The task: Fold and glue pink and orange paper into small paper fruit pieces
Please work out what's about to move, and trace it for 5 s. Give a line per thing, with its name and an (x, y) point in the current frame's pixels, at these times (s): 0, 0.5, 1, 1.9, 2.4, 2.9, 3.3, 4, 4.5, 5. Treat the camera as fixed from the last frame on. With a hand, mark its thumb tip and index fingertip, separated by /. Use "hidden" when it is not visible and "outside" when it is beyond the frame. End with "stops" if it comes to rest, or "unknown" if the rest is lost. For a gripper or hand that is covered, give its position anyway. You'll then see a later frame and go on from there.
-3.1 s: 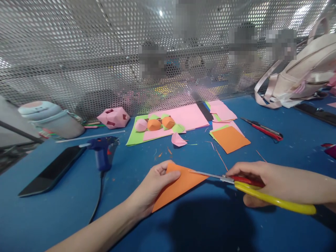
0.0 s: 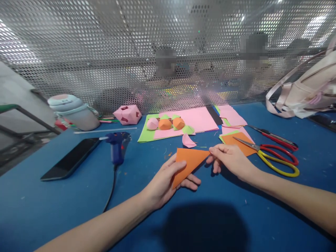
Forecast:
creased orange origami paper: (188, 162) (196, 165) (197, 170) (195, 172) (195, 173) (196, 172) (193, 181) (193, 184) (193, 183) (198, 166)
left hand: (188, 161)/(192, 156) (194, 168)/(195, 158) (195, 166)/(194, 156) (196, 171)/(198, 156) (194, 170)/(196, 160) (187, 164)/(188, 156) (183, 167)/(191, 166) (184, 176)/(189, 177) (184, 170)/(190, 171) (189, 161)/(179, 142)
right hand: (209, 148)/(211, 160) (211, 150)/(206, 153) (204, 166)/(205, 144) (205, 167)/(204, 147) (205, 165)/(203, 151) (206, 168)/(202, 146) (206, 177)/(192, 161) (207, 179)/(197, 174) (204, 181)/(199, 173) (204, 169)/(204, 160)

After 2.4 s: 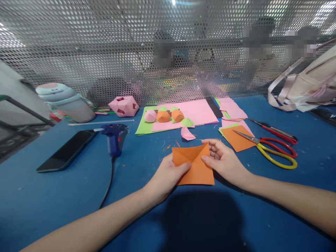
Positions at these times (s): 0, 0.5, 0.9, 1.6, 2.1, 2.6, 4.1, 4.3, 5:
creased orange origami paper: (194, 165) (195, 164) (192, 173) (192, 176) (191, 174) (197, 158) (203, 166) (203, 166) (203, 173)
left hand: (193, 162)/(195, 153) (185, 156)/(187, 149) (182, 159)/(190, 159) (182, 168)/(188, 169) (182, 162)/(189, 163) (188, 154)/(177, 135) (188, 166)/(193, 142) (188, 166)/(194, 144) (187, 170)/(200, 152)
right hand: (204, 157)/(202, 143) (205, 160)/(201, 139) (205, 169)/(191, 153) (206, 171)/(196, 166) (203, 172)/(198, 165) (203, 161)/(203, 153) (205, 160)/(200, 153) (206, 159)/(200, 153) (212, 159)/(200, 160)

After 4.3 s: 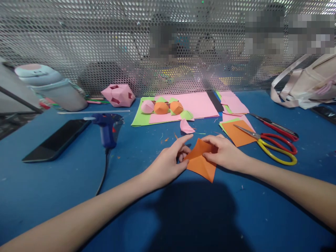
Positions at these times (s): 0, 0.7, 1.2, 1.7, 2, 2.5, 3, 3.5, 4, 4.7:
creased orange origami paper: (202, 160) (202, 167) (200, 161) (194, 153) (196, 156) (195, 158) (193, 160) (194, 160) (196, 163) (200, 165)
left hand: (187, 160)/(193, 137) (185, 163)/(200, 145) (192, 160)/(195, 156) (190, 148)/(194, 140) (190, 149)/(194, 139) (190, 149)/(194, 140) (191, 153)/(196, 140) (191, 153)/(196, 143) (192, 153)/(197, 146) (192, 153)/(198, 147)
right hand: (206, 153)/(199, 147) (211, 153)/(199, 154) (211, 147)/(203, 142) (204, 149)/(206, 147) (206, 148)/(202, 144) (203, 153)/(200, 147) (203, 151)/(200, 149) (203, 149)/(203, 149) (203, 147)/(204, 150) (208, 148)/(204, 146)

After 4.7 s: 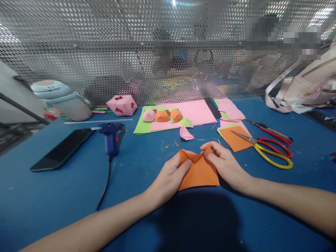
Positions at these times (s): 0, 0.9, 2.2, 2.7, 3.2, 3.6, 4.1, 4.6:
creased orange origami paper: (198, 170) (198, 173) (196, 175) (195, 177) (197, 180) stops
left hand: (191, 159)/(197, 153) (192, 160)/(198, 163) (194, 164)/(193, 171) (193, 164)/(191, 172) (194, 166)/(197, 171) (192, 168)/(198, 170) (196, 166)/(198, 169) (197, 166)/(199, 170)
right hand: (206, 154)/(202, 152) (200, 158)/(202, 158) (201, 165)/(202, 165) (201, 164)/(199, 165) (203, 166)/(197, 168) (206, 166)/(197, 170) (205, 172)/(195, 174) (204, 168)/(199, 172)

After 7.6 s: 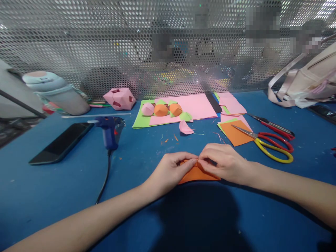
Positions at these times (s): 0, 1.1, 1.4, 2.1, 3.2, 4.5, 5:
creased orange origami paper: (197, 172) (196, 175) (196, 168) (197, 172) (194, 166) (199, 170) (197, 171)
left hand: (197, 160)/(201, 163) (195, 163)/(198, 167) (192, 159)/(196, 158) (193, 160)/(197, 162) (195, 156)/(197, 154) (196, 159)/(187, 162) (196, 162)/(194, 159)
right hand: (202, 161)/(202, 165) (201, 164)/(200, 166) (201, 159)/(200, 161) (201, 161)/(199, 163) (203, 150)/(200, 155) (200, 156)/(198, 157) (201, 161)/(192, 162)

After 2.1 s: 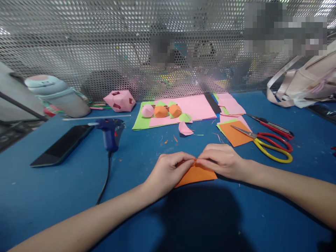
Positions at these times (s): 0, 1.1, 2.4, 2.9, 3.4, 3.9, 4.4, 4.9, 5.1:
left hand: (193, 161)/(197, 163) (195, 157)/(197, 155) (195, 159)/(186, 163) (196, 162)/(194, 160) (193, 158)/(200, 159) (194, 157)/(198, 163) (193, 156)/(197, 163) stops
right hand: (201, 162)/(199, 164) (202, 151)/(199, 156) (200, 156)/(198, 158) (200, 162)/(191, 163) (202, 158)/(194, 157) (203, 159)/(200, 164) (199, 162)/(197, 161) (199, 159)/(197, 152) (195, 170)/(194, 154)

